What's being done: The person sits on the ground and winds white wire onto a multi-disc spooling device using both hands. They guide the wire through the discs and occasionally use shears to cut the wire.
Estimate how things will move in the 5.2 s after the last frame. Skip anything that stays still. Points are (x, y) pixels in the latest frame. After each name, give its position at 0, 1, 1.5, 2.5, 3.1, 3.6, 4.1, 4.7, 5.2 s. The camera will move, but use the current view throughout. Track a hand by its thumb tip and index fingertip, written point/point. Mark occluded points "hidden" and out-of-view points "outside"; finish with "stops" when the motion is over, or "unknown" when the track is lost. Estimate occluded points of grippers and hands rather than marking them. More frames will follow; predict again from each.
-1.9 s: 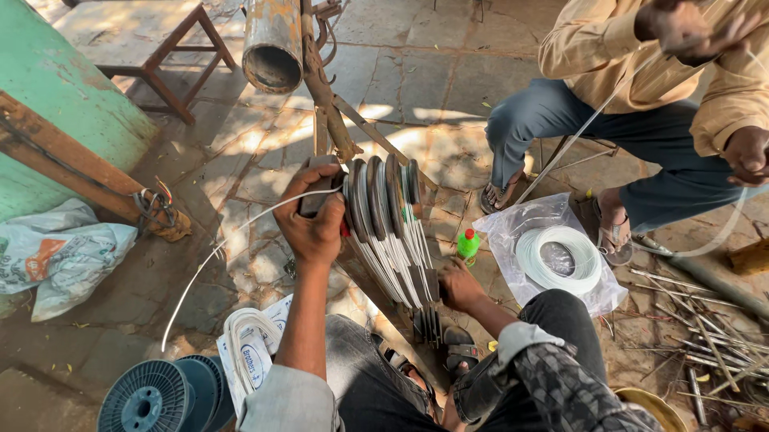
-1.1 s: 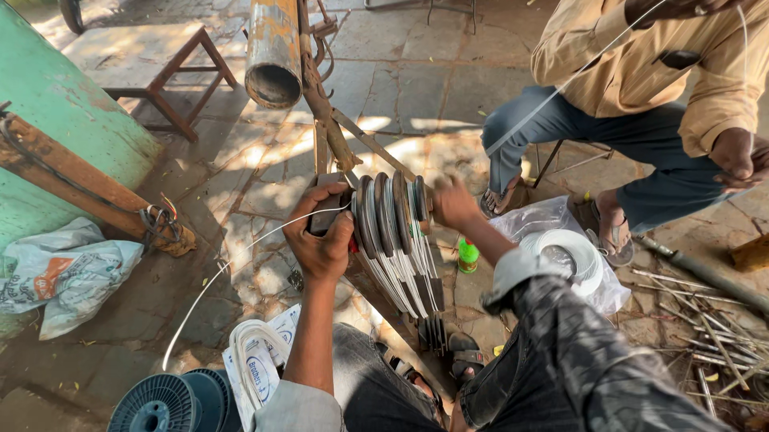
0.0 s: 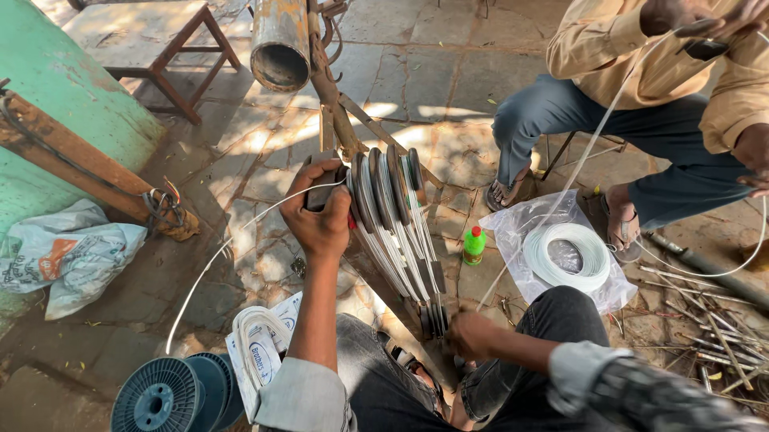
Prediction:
multi-disc coil winding form: (384, 222) (389, 217) (392, 233) (386, 222) (384, 228) (408, 252) (394, 227) (387, 232) (410, 252)
long white wire: (565, 192) (589, 108) (558, 185) (582, 136) (565, 190) (569, 123) (590, 136) (560, 185) (556, 101)
left hand: (342, 190)/(335, 169) (347, 183)/(341, 161) (345, 207)/(340, 181) (340, 189)/(333, 168) (342, 197)/(331, 175) (360, 225)/(355, 198) (356, 182)/(343, 162) (341, 203)/(336, 179) (365, 224)/(358, 196)
right hand: (452, 348)/(458, 343) (459, 237)/(431, 228) (452, 339)/(459, 336) (456, 242)/(427, 223) (456, 356)/(456, 352) (440, 234)/(443, 231) (467, 272)/(441, 273) (453, 369)/(452, 362) (440, 184)/(441, 178)

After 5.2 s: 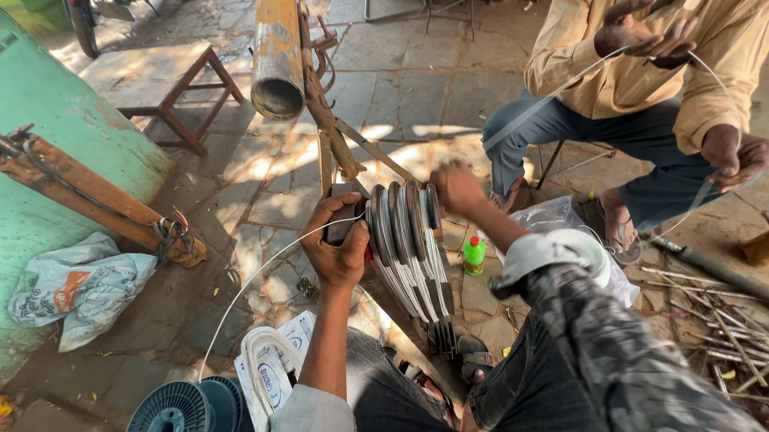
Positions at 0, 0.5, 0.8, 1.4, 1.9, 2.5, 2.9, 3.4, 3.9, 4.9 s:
multi-disc coil winding form: (402, 247) (389, 229) (403, 250) (394, 235) (380, 239) (394, 245) (384, 224) (385, 239) (404, 238) (393, 242)
long white wire: (535, 108) (559, 147) (535, 109) (533, 71) (550, 192) (546, 135) (558, 149) (550, 188) (549, 86) (560, 139)
left hand: (361, 223)/(354, 200) (351, 199)/(343, 180) (361, 229)/(354, 204) (351, 205)/(341, 185) (339, 208)/(332, 188) (349, 227)/(342, 204) (345, 191)/(333, 174) (342, 216)/(336, 194) (360, 209)/(356, 188) (350, 224)/(345, 201)
right hand: (434, 191)/(435, 185) (458, 286)/(432, 280) (441, 200)/(434, 193) (431, 173)/(416, 164) (466, 379)/(468, 376) (444, 258)/(440, 254) (460, 313)/(440, 299) (457, 328)/(447, 329) (430, 120)/(429, 111) (448, 282)/(450, 270)

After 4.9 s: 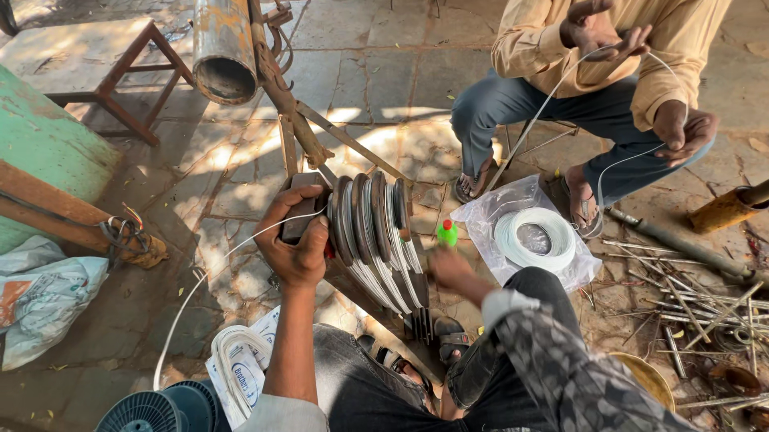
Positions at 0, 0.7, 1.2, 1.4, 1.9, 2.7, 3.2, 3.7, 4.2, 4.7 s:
multi-disc coil winding form: (368, 238) (362, 249) (351, 227) (367, 244) (352, 227) (353, 229) (365, 247) (373, 245) (359, 233) (362, 256)
long white wire: (531, 124) (514, 125) (510, 102) (499, 82) (533, 146) (528, 131) (528, 151) (505, 93) (514, 137) (504, 146)
small brown rag: hidden hidden hidden (391, 129) hidden hidden hidden (398, 143) hidden hidden
left hand: (320, 221)/(314, 196) (314, 229)/(307, 202) (302, 198)/(292, 175) (321, 219)/(313, 193) (305, 192)/(294, 171) (303, 196)/(295, 174) (315, 221)/(308, 195) (324, 214)/(316, 188) (309, 196)/(300, 173) (313, 235)/(306, 208)
right hand: (425, 272)/(426, 259) (411, 230)/(411, 225) (403, 226)/(392, 221) (391, 140)/(385, 136) (449, 328)/(439, 314) (439, 316)/(417, 305) (435, 337)/(442, 333) (402, 150)/(397, 148) (446, 329)/(434, 318) (431, 297)/(427, 290)

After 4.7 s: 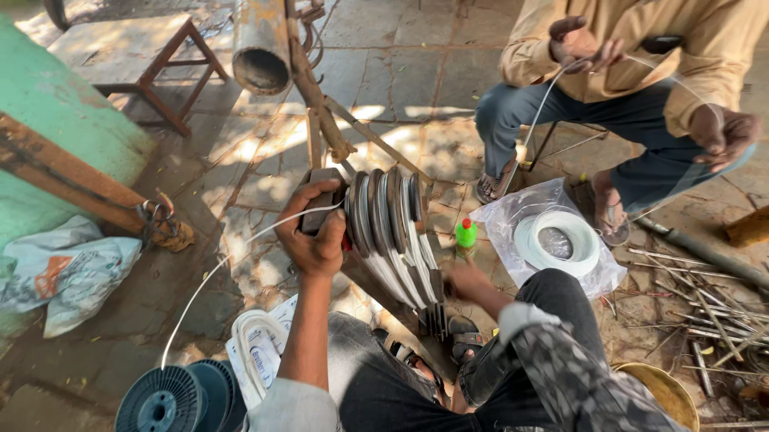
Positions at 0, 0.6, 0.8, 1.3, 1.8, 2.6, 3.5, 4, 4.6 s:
multi-disc coil winding form: (384, 235) (383, 236) (375, 234) (385, 227) (369, 224) (356, 284) (297, 419) (293, 428) (311, 413)
long white wire: (529, 138) (516, 88) (534, 136) (527, 68) (532, 176) (498, 172) (462, 250) (483, 257) (446, 223)
small brown rag: hidden (415, 148) (412, 138) (401, 105) hidden hidden (408, 371) (427, 353) (350, 336)
left hand: (338, 212)/(333, 187) (334, 211)/(327, 188) (325, 212)/(319, 188) (337, 197)/(329, 173) (319, 191)/(312, 169) (305, 280)/(301, 241) outside/(323, 418) outside/(358, 431) outside/(378, 423)
right hand: (448, 287)/(444, 280) (418, 153)/(415, 152) (443, 298)/(447, 295) (415, 108)/(412, 101) (466, 319)/(463, 311) (437, 287)/(429, 281) (408, 370)/(395, 365) (430, 336)/(421, 338) (352, 327)/(351, 329)

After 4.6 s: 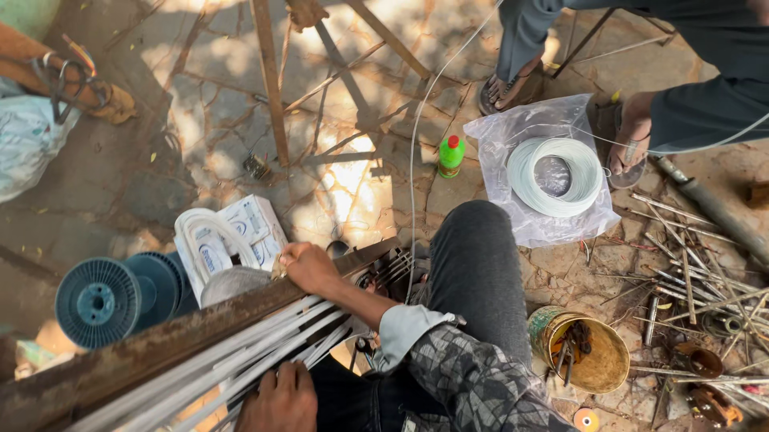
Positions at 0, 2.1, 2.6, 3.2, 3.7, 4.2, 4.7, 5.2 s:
multi-disc coil winding form: (216, 354) (314, 289) (240, 347) (221, 363) stops
short tie wire piece: hidden (583, 329) (353, 330) (312, 344) (305, 349) (329, 362) (317, 327) (307, 353)
left hand: (298, 388)/(295, 365) (326, 338)/(316, 333) (307, 360)/(307, 351) (298, 368)/(291, 370) (294, 354)/(298, 340) (304, 351)/(294, 361) (291, 365)/(288, 358) (302, 362)/(295, 350)
right hand: (282, 258)/(284, 257) (590, 330)/(587, 332) (372, 341)/(371, 338) (318, 350)/(319, 343) (313, 351)/(316, 346) (327, 365)/(324, 362) (303, 341)/(307, 332) (311, 372)/(315, 359)

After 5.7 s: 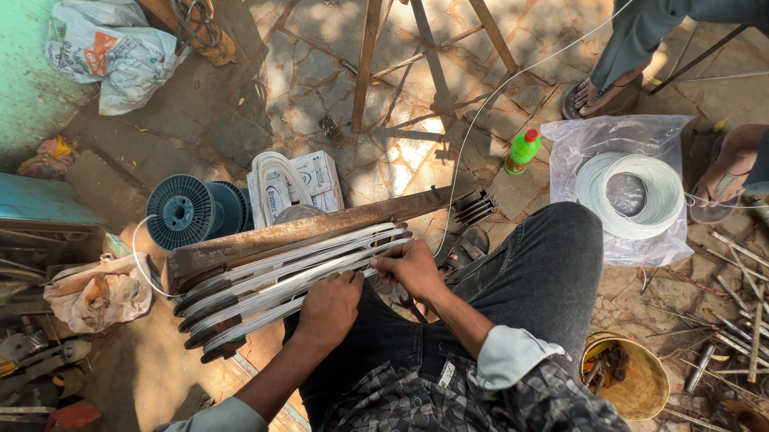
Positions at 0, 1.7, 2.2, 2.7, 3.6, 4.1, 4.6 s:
multi-disc coil winding form: (291, 274) (300, 255) (293, 269) stops
short tie wire piece: (370, 271) (366, 299) (367, 296) (369, 293) (367, 294) (369, 294) (372, 299)
left hand: (351, 293)/(358, 272) (361, 283)/(353, 283) (360, 282)/(356, 276) (366, 297)/(367, 293) (370, 301)/(369, 293) (372, 303)/(367, 287) (374, 308)/(370, 294)
right hand: (373, 261)/(375, 266) (613, 327)/(621, 337) unknown

